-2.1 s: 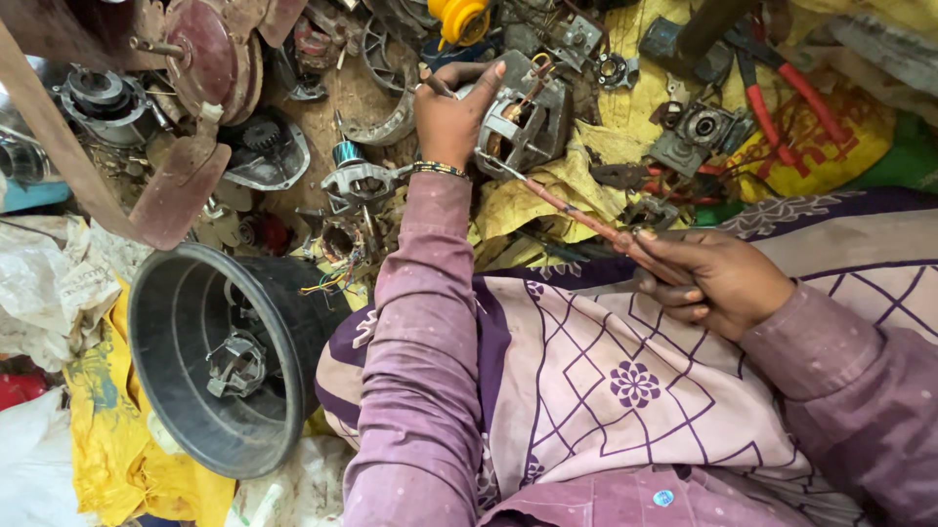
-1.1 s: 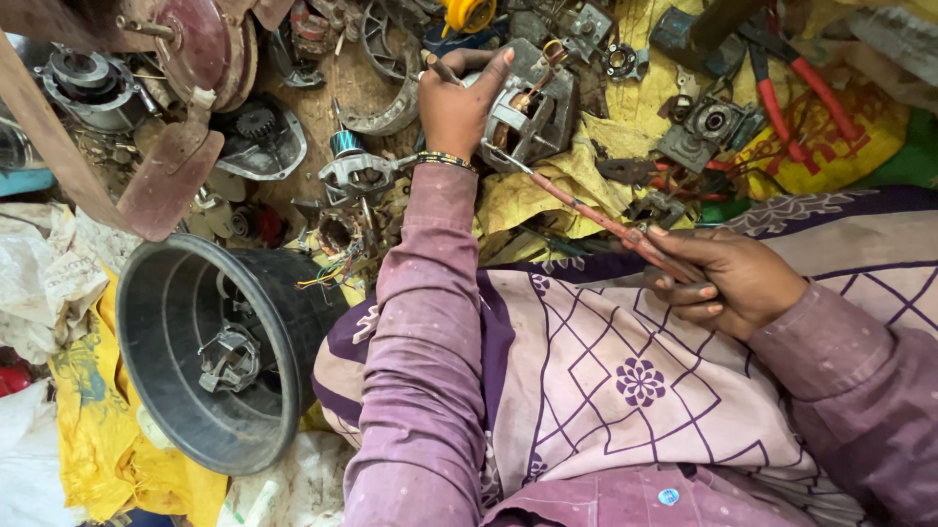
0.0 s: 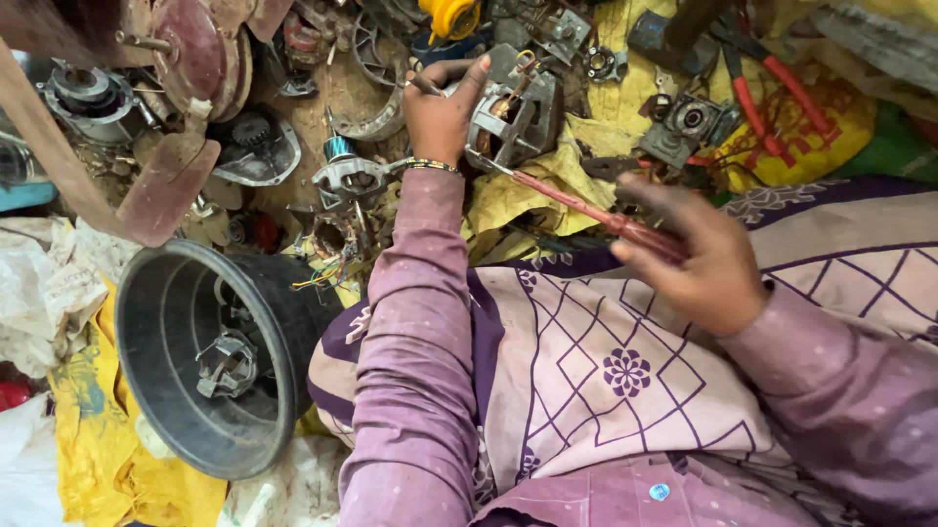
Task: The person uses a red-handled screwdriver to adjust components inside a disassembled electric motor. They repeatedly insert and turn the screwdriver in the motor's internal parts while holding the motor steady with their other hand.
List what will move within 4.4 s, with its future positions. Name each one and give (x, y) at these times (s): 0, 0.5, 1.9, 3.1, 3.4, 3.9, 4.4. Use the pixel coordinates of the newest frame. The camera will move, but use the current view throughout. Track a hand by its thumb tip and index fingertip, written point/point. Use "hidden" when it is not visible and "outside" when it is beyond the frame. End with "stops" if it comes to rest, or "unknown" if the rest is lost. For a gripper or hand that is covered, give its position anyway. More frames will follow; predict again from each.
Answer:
right hand: (634, 240)/(627, 194) (631, 239)/(632, 197) (615, 252)/(611, 222) (646, 232)/(627, 222) (646, 232)/(626, 222) (647, 232)/(627, 227) (639, 237)/(645, 202)

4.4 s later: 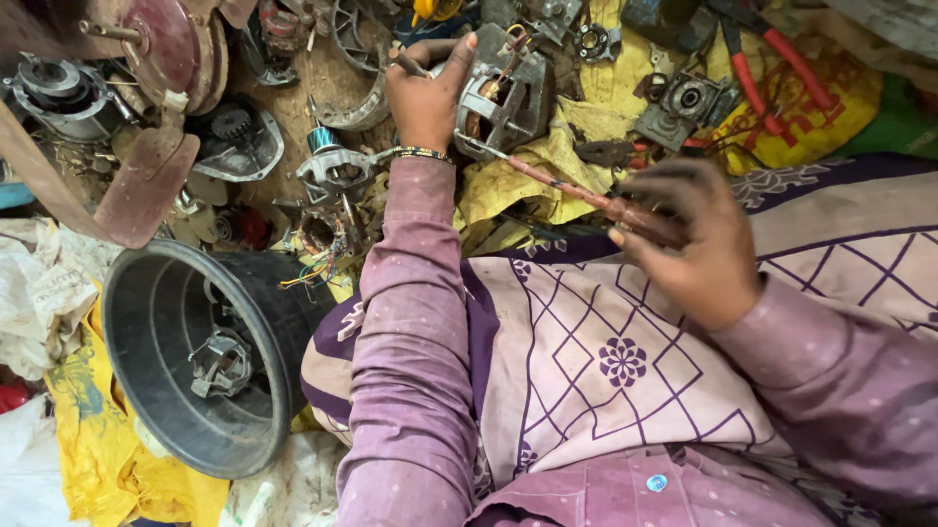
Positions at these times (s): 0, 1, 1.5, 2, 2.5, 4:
red-handled screwdriver: (580, 195) (573, 189) (574, 191) (569, 160) (581, 131) (593, 122)
electric motor with copper windings: (485, 98) (484, 97) (487, 94) (485, 93) (491, 96) (513, 77)
left hand: (471, 37)/(462, 41) (470, 34)/(461, 40) (472, 30)/(463, 36) (472, 32)/(462, 38) (472, 43)/(446, 28) (498, 131)/(511, 113)
right hand: (632, 225)/(637, 188) (622, 226)/(634, 194) (603, 223)/(626, 186) (594, 189)/(618, 159) (599, 157)/(625, 128) (597, 158)/(619, 141)

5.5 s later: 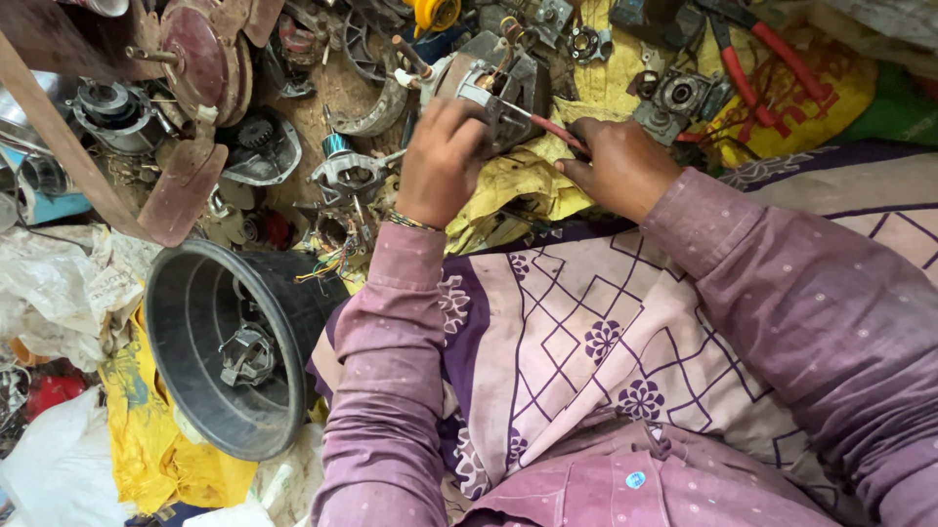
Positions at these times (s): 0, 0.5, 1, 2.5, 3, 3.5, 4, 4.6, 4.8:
red-handled screwdriver: (557, 130) (557, 128) (560, 119) (593, 120) (608, 102) (611, 92) (598, 92) (572, 86) (561, 78)
electric motor with copper windings: (472, 88) (465, 92) (465, 92) (455, 122) (470, 88) (479, 84) (459, 94) stops
long thin metal bolt: hidden (462, 121) (399, 124) hidden hidden hidden hidden hidden hidden
left hand: (477, 144)/(483, 131) (439, 116)/(443, 91) (387, 108)/(390, 93) (366, 95)/(411, 88) (405, 106)/(399, 94) (473, 85)/(443, 39) (440, 47)/(450, 51) (451, 85)/(415, 21) (449, 66)/(403, 23)
right hand: (559, 168)/(582, 150) (559, 167)/(583, 148) (563, 150)/(577, 127) (583, 117)/(575, 85) (591, 122)/(589, 68) (616, 140)/(611, 66) (606, 148)/(597, 79) (602, 154)/(590, 76) (610, 163)/(593, 77)

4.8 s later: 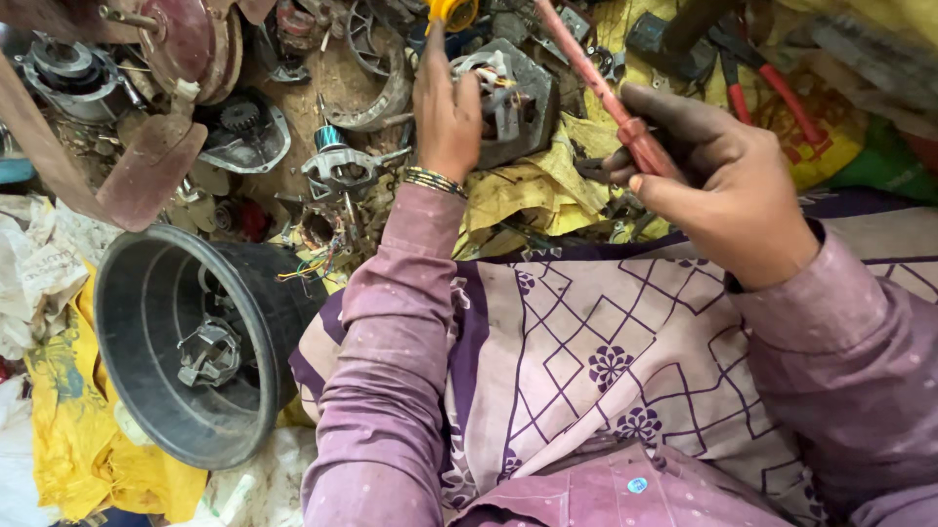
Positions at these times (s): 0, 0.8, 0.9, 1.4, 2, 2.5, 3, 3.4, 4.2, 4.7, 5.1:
red-handled screwdriver: (604, 94) (556, 143) (550, 143) (559, 122) (621, 91) (633, 84) (638, 82) (638, 81) (535, 77) (557, 81) (524, 82)
left hand: (474, 67)/(431, 17) (507, 124)/(426, 38) (509, 127)/(419, 39) (506, 148)/(440, 57) (517, 156)/(458, 63) (518, 151)/(462, 68) (516, 147)/(463, 69) (512, 137)/(466, 66) (521, 151)/(470, 69) (520, 150)/(467, 64) (494, 122)/(462, 53)
right hand: (643, 183)/(634, 97) (597, 193)/(593, 145) (594, 191)/(590, 141) (615, 149)/(603, 140) (670, 84)/(665, 103) (696, 68)/(677, 81) (693, 64)/(674, 80) (693, 62)/(674, 84) (585, 92)/(557, 65) (587, 91)/(607, 66) (567, 80)/(573, 49)

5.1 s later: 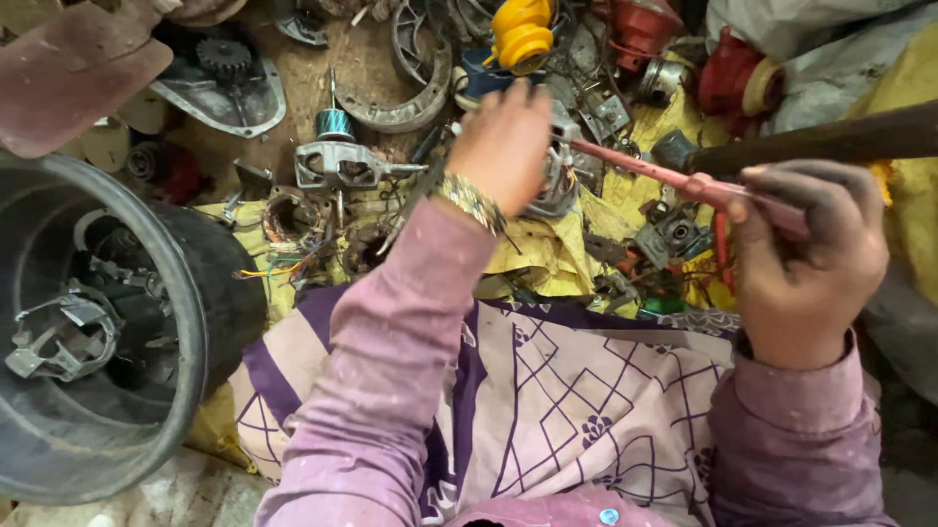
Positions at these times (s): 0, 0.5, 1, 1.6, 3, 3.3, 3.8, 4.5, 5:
red-handled screwdriver: (682, 180) (686, 180) (684, 172) (688, 176) (680, 177) (685, 170) (684, 166) (687, 156) (691, 161)
electric motor with copper windings: (545, 154) (519, 142) stops
left hand: (552, 174)/(548, 97) (656, 175)/(655, 169) (664, 172)/(665, 162) (666, 164)/(667, 156) (662, 161)/(657, 153) (658, 165)/(656, 158) (658, 153)/(654, 145) (653, 150)/(651, 141) (664, 149)/(662, 139)
right hand: (731, 199)/(757, 179) (724, 196)/(747, 188) (731, 201)/(748, 189) (726, 212)/(765, 178) (725, 221)/(756, 180) (719, 206)/(751, 179) (725, 214)/(738, 189) (731, 196)/(751, 180) (726, 202)/(757, 180)

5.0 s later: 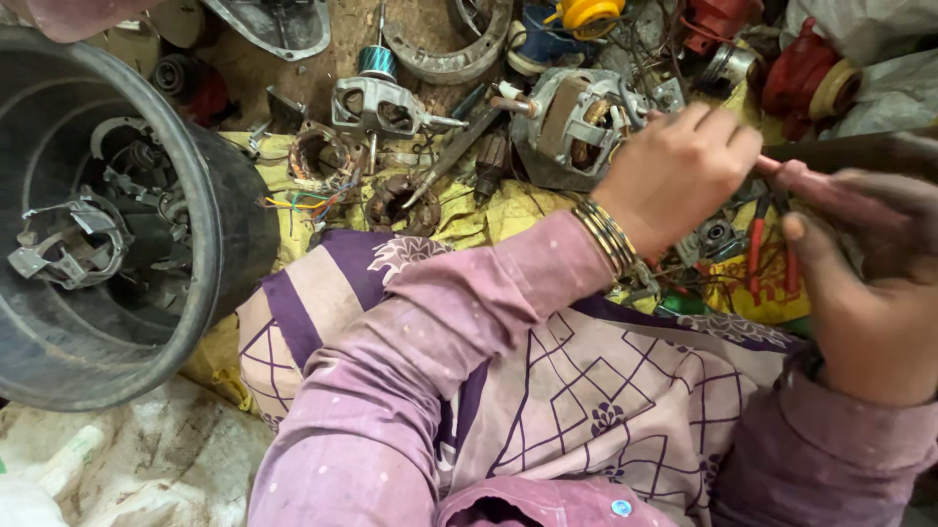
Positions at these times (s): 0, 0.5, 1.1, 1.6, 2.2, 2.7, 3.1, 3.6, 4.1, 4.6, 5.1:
red-handled screwdriver: (767, 165) (771, 166) (742, 184) (848, 201) (709, 207) stops
electric motor with copper windings: (576, 120) (576, 120) (576, 120) (589, 142) (572, 134) (571, 133) (574, 133) (578, 133) (575, 131) (573, 135) (580, 132)
left hand: (733, 150)/(733, 140) (738, 147)/(736, 139) (724, 135)/(719, 124) (624, 68)/(648, 56) (570, 99)/(581, 89) (568, 99)/(592, 98) (574, 94)/(614, 63) (579, 92)/(635, 39) (573, 101)/(632, 35) (574, 95)/(629, 53) (580, 89)/(635, 25)
right hand: (804, 210)/(843, 193) (828, 209)/(835, 185) (846, 218)/(831, 218) (834, 208)/(844, 194) (726, 176)/(744, 156) (729, 170)/(745, 157) (731, 167)/(747, 154) (731, 169)/(745, 153) (733, 170)/(744, 154) stops

